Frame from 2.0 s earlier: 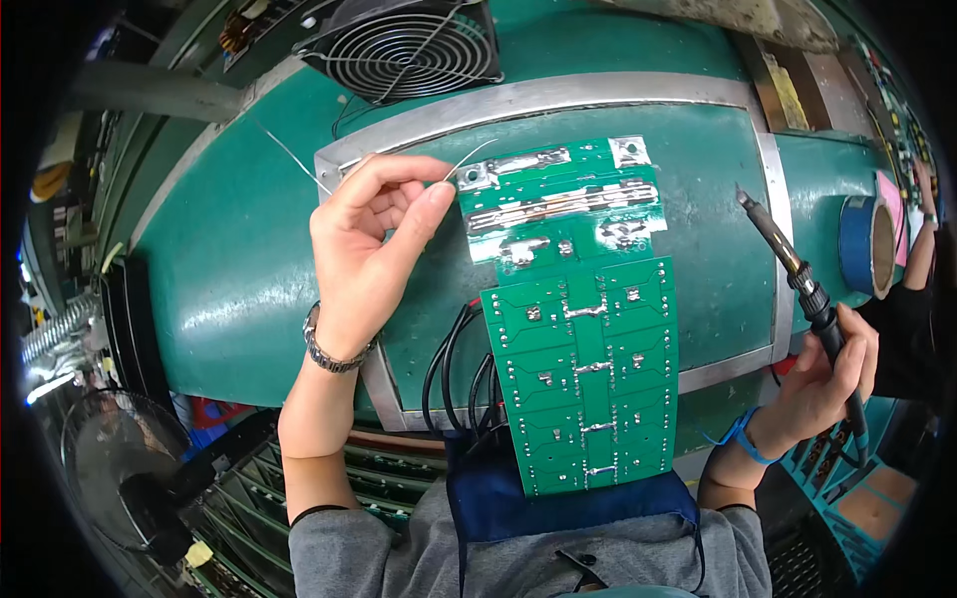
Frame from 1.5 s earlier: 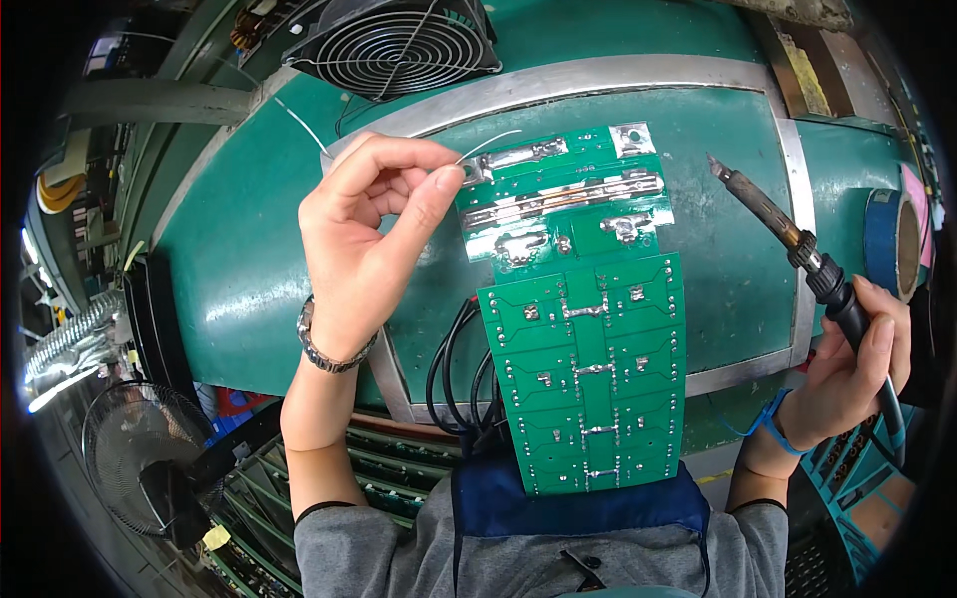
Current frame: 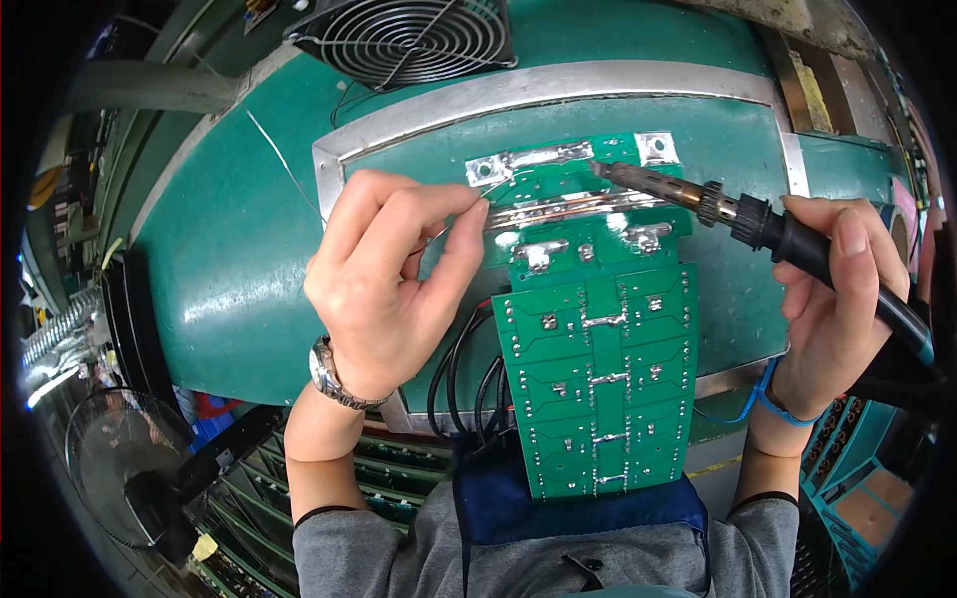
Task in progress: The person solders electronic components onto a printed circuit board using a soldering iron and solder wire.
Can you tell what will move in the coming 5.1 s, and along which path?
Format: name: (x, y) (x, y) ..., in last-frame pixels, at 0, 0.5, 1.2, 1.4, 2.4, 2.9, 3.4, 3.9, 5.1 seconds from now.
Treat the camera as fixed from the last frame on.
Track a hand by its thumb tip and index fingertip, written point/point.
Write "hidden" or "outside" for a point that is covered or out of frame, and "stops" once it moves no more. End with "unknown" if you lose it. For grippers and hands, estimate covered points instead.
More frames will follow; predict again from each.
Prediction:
soldering iron with black handle: (763, 226) (788, 224) (768, 210) (768, 213) (796, 342) (812, 359) (797, 383) (793, 414) (772, 472)
thin silver solder wire: (309, 203) (340, 172) (337, 148) (336, 150) (397, 247) (397, 270) (415, 300) (430, 314) (452, 364)
left hand: (464, 215)/(463, 198) (501, 199)/(520, 171) (542, 172)/(568, 149) (541, 171)/(568, 148) (599, 305)/(627, 290) (598, 323)/(626, 310) (609, 344)/(640, 331) (616, 371)/(653, 360) (620, 441)/(652, 432)
right hand: (847, 207)/(791, 205) (860, 212)/(806, 203) (833, 191)/(782, 189) (831, 194)/(782, 195) (831, 342)/(812, 326) (852, 367)/(831, 343) (831, 392)/(814, 361) (823, 422)/(811, 393) (792, 475)/(788, 452)

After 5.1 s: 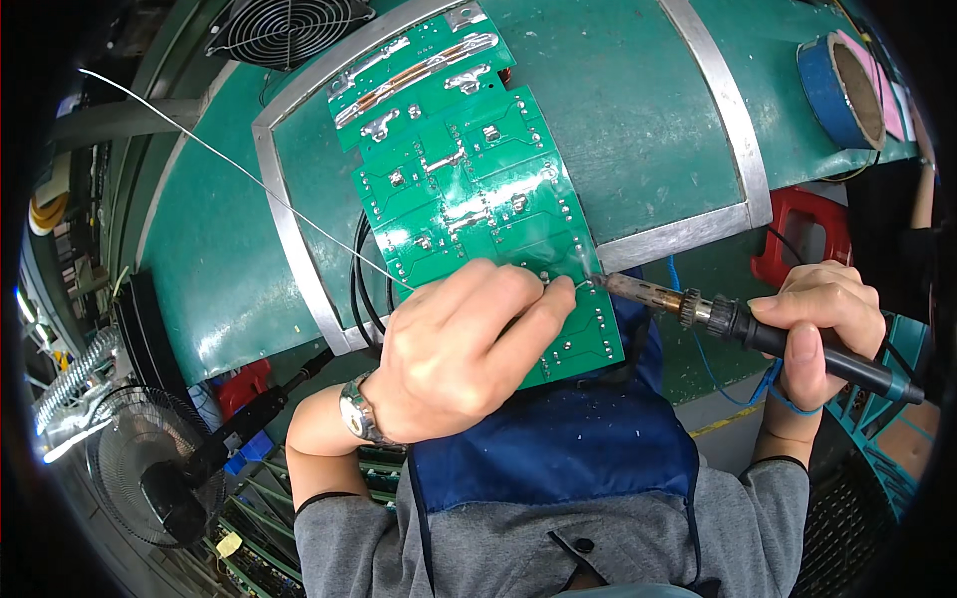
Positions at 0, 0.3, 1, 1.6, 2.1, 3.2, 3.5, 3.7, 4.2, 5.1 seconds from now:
soldering iron with black handle: (751, 330) (748, 342) (745, 374) (739, 405) (749, 258) (685, 251) (707, 268) (695, 287) (709, 324) (693, 368)
thin silver solder wire: (314, 224) (318, 226) (329, 272) (336, 288) (270, 151) (295, 162) (297, 164) (305, 167) (312, 178) (329, 197)
left hand: (535, 316)/(558, 290) (528, 312)/(568, 283) (542, 335)/(576, 314) (548, 364)/(588, 345) (465, 165)/(482, 137) (481, 191)/(498, 161) (486, 202)/(501, 169) (496, 220)/(515, 192) (506, 248)/(526, 223) (519, 288)/(556, 263)
right hand: (781, 328)/(768, 301) (780, 350)/(766, 318) (774, 384)/(763, 347) (768, 421)/(758, 382) (787, 312)/(778, 239) (726, 271)/(714, 235) (753, 300)/(741, 257) (740, 321)/(728, 277) (752, 367)/(743, 313) (724, 414)/(723, 367)

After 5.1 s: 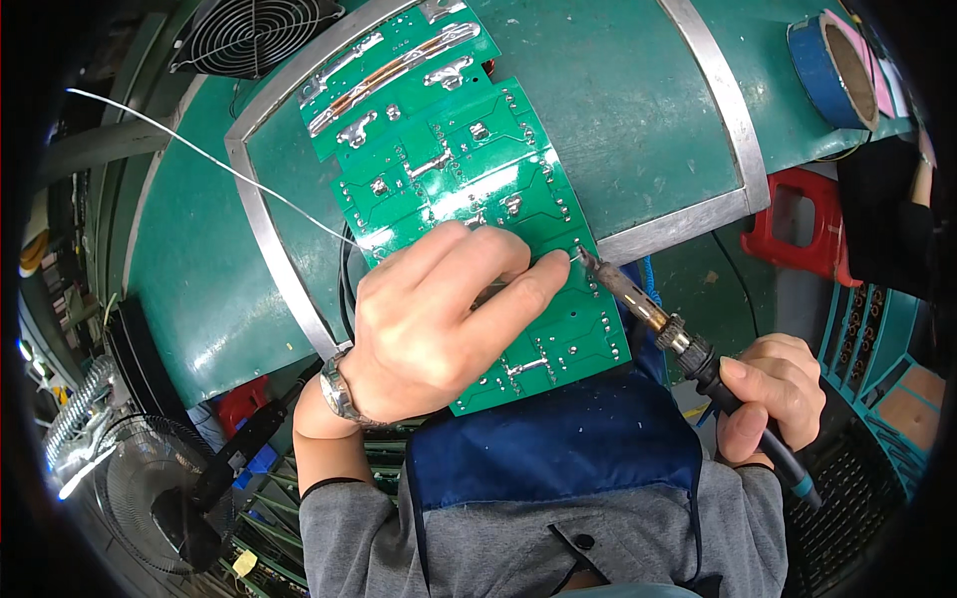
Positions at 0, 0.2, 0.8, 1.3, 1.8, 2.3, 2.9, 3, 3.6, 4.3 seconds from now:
soldering iron with black handle: (703, 368) (707, 372) (705, 398) (716, 416) (720, 428) (699, 444) (799, 344) (843, 281) (883, 154) (743, 143)
thin silver solder wire: (307, 214) (311, 225) (315, 273) (327, 300) (332, 324) (347, 315) (332, 271) (343, 241) (246, 205) (266, 216)
left hand: (516, 292)/(554, 266) (515, 297)/(552, 273) (534, 320)/(565, 302) (539, 350)/(568, 333) (554, 408)/(588, 396) (556, 372)/(588, 362) (543, 334)/(566, 323) (576, 305)/(600, 296) (468, 250)/(477, 217) (390, 220)/(376, 202)
right hand: (736, 412)/(732, 364) (742, 417)/(736, 361) (735, 432)/(731, 391) (751, 451)/(743, 403) (754, 472)/(749, 422) (724, 484)/(724, 441) (846, 381)/(826, 334) (880, 325)/(862, 278) (897, 173)/(895, 156) (832, 155)/(803, 136)

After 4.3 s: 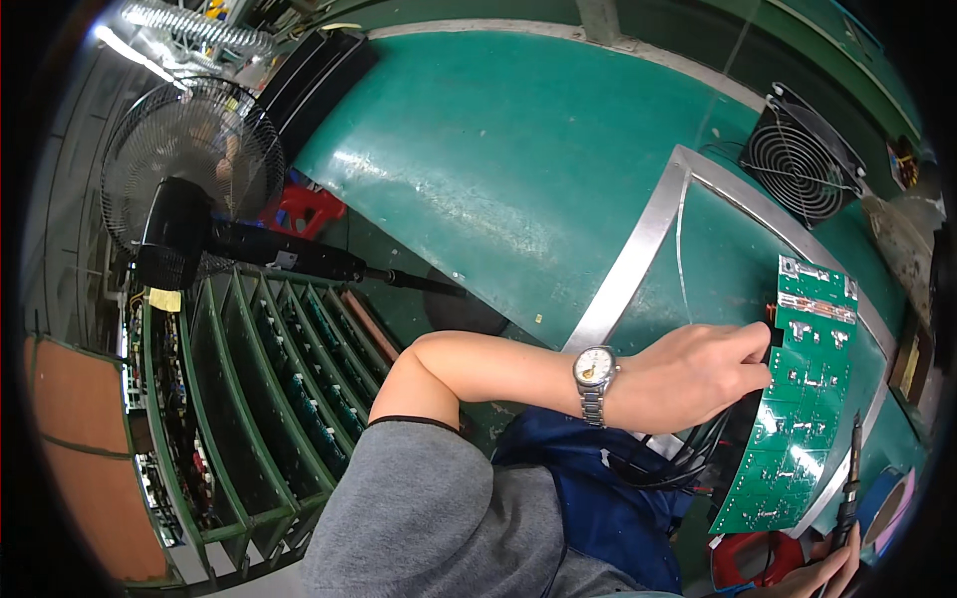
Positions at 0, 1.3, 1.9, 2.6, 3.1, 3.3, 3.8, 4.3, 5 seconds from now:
soldering iron with black handle: (846, 516) (802, 458) (786, 481) (773, 520) (758, 535) (753, 557) (744, 573) (731, 586) (713, 596)
thin silver solder wire: (680, 254) (670, 244) (681, 264) (684, 284) (686, 299) (676, 315) (672, 328) (668, 344) (684, 364)
left hand: (745, 389)/(757, 378) (728, 359)/(750, 352) (726, 383)/(751, 377) (723, 408)/(747, 404) (712, 425)/(743, 425) (701, 440)/(735, 445) (693, 455)/(725, 458) (682, 472)/(712, 480) (692, 494)/(718, 496)
right hand: (858, 538)/(857, 528) (808, 478)/(820, 464) (789, 508)/(804, 493) (771, 549)/(792, 525) (751, 566)/(775, 542) (743, 585)/(771, 561) outside/(757, 580) outside/(743, 592) outside

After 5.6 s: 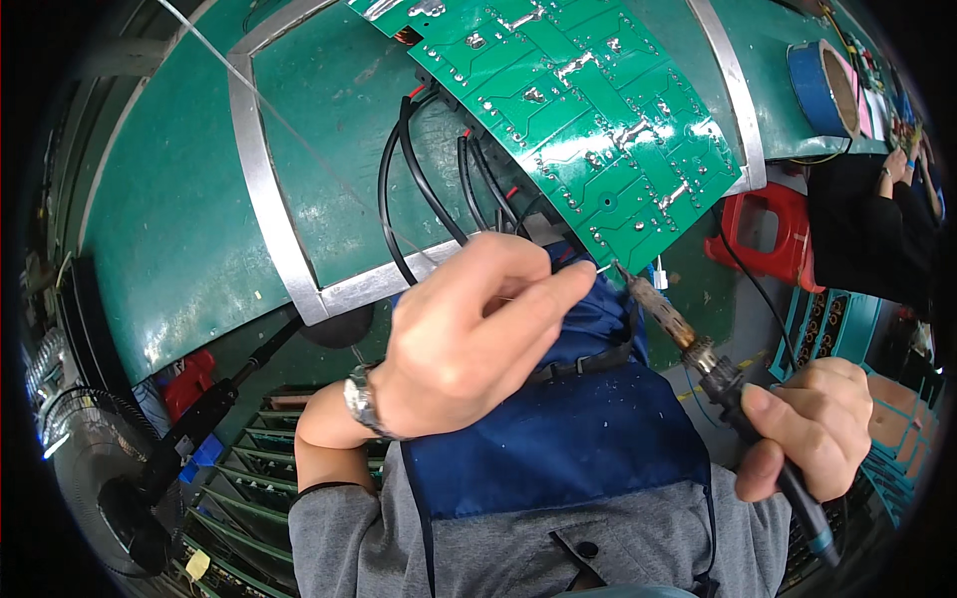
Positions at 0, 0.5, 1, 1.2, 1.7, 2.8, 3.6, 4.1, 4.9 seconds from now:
soldering iron with black handle: (730, 393) (711, 204) (602, 106) (591, 109) (623, 149) (656, 121) (658, 200) (698, 241) (699, 227)
thin silver solder wire: (347, 190) (234, 131) (233, 138) (241, 141) (254, 136) (250, 137) (271, 142) (273, 168) (327, 235)
left hand: (545, 296)/(577, 271) (402, 155)/(403, 121) (399, 132)/(395, 98) (410, 131)/(407, 98) (432, 146)/(429, 113) (414, 144)/(416, 110) (451, 186)/(460, 148) (482, 235)/(485, 195) (505, 231)/(504, 201)
right hand: (728, 469)/(760, 391) (788, 264)/(765, 192) (649, 114)/(639, 77) (640, 121)/(628, 80) (675, 165)/(670, 125) (729, 132)/(694, 99) (715, 238)/(703, 178) (758, 285)/(740, 229) (767, 263)/(749, 215)

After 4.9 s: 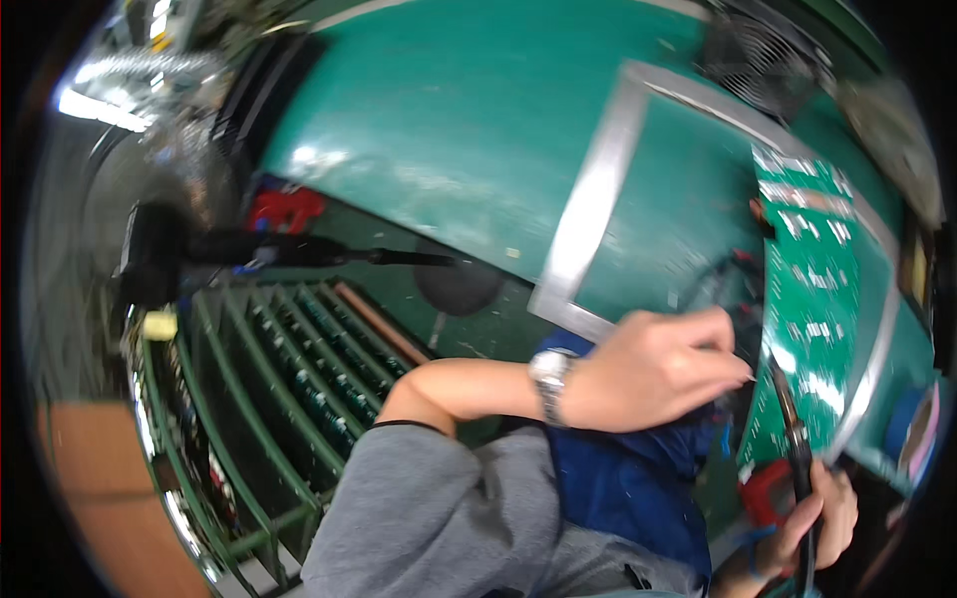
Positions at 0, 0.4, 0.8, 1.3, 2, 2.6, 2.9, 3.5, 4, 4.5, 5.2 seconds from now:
soldering iron with black handle: (799, 456) (798, 498) (796, 476) (795, 461) (787, 483) (789, 506) (778, 506) (770, 530) (767, 535) (751, 550) (865, 510)
thin silver solder wire: (631, 290) (625, 333) (673, 237) (682, 235) (680, 253) (684, 268) (688, 274) (696, 261) (701, 263) (706, 286) (706, 245)
left hand: (720, 383)/(738, 370) (689, 435)/(711, 427) (714, 357)/(727, 347) (715, 353)/(732, 342) (708, 377)/(731, 367) (703, 390)/(726, 383) (709, 402)/(733, 396) (698, 426)/(725, 421) (697, 432)/(722, 427) (694, 447)/(722, 444) (691, 428)/(714, 422)
right hand: (815, 496)/(822, 467) (803, 531)/(815, 503) (802, 508)/(817, 477) (804, 482)/(816, 457) (788, 517)/(803, 489) (796, 540)/(809, 510) (781, 539)/(795, 511) (774, 562)/(787, 532) (768, 570)/(782, 539) (745, 584)/(764, 556) (866, 539)/(874, 520)

